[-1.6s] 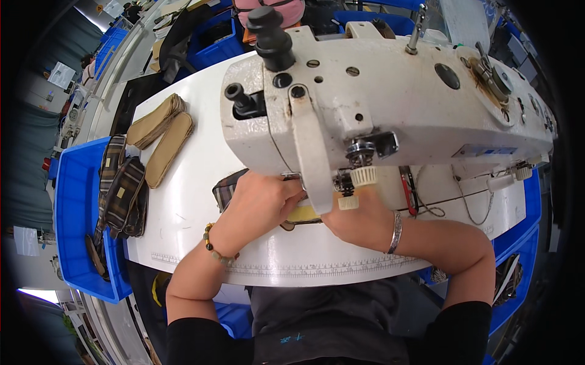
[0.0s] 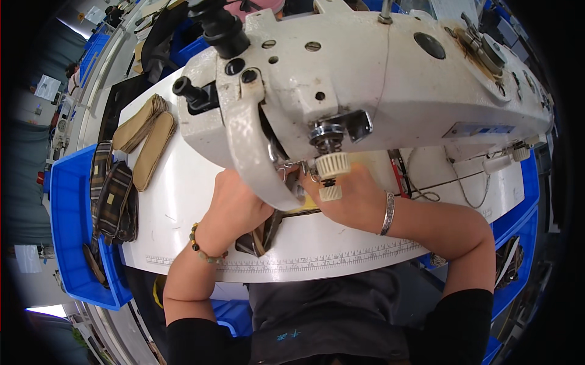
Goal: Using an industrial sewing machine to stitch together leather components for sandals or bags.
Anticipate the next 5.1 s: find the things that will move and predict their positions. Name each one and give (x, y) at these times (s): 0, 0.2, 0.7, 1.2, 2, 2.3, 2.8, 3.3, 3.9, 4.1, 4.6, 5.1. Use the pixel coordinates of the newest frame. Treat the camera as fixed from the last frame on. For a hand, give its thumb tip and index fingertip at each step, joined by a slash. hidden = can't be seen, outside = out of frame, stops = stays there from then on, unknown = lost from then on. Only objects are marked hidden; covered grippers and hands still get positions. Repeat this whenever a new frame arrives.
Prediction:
plaid fabric pouch with tan lining: (265, 217) (275, 217) (275, 220) (280, 218) (286, 216) stops
left hand: (277, 183)/(276, 180) (276, 182)/(275, 180) (284, 187)/(281, 182) (268, 182)/(272, 175) (291, 200)/(301, 183) (288, 192)/(295, 172) (279, 180)/(286, 160) (280, 182)/(286, 161) (283, 183)/(285, 163) (280, 181)/(283, 160) (272, 184)/(277, 169) (280, 182)/(276, 172)
right hand: (310, 186)/(307, 181) (305, 199)/(316, 194) (310, 210)/(310, 207) (314, 211)/(315, 210) (320, 208)/(318, 201) (321, 209)/(312, 192) (324, 206)/(317, 191) (322, 207)/(317, 193) (324, 208)/(317, 193) (324, 208)/(318, 193) (326, 209)/(317, 192) (323, 208)/(310, 189)

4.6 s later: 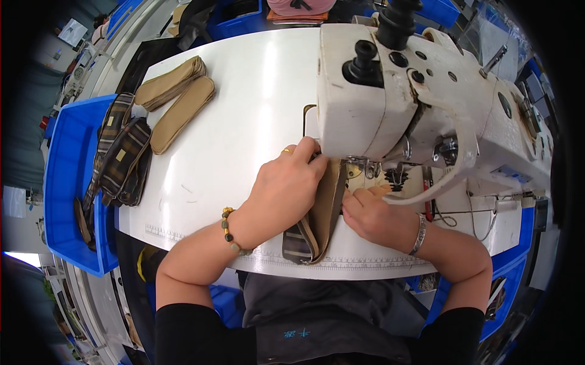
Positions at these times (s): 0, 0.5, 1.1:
plaid fabric pouch with tan lining: (316, 210) (316, 208) (287, 252)
left hand: (309, 177)/(317, 163) (317, 177)/(316, 166) (286, 219)/(283, 210)
right hand: (351, 213)/(347, 194) (349, 211)/(342, 190) (339, 220)/(347, 217)

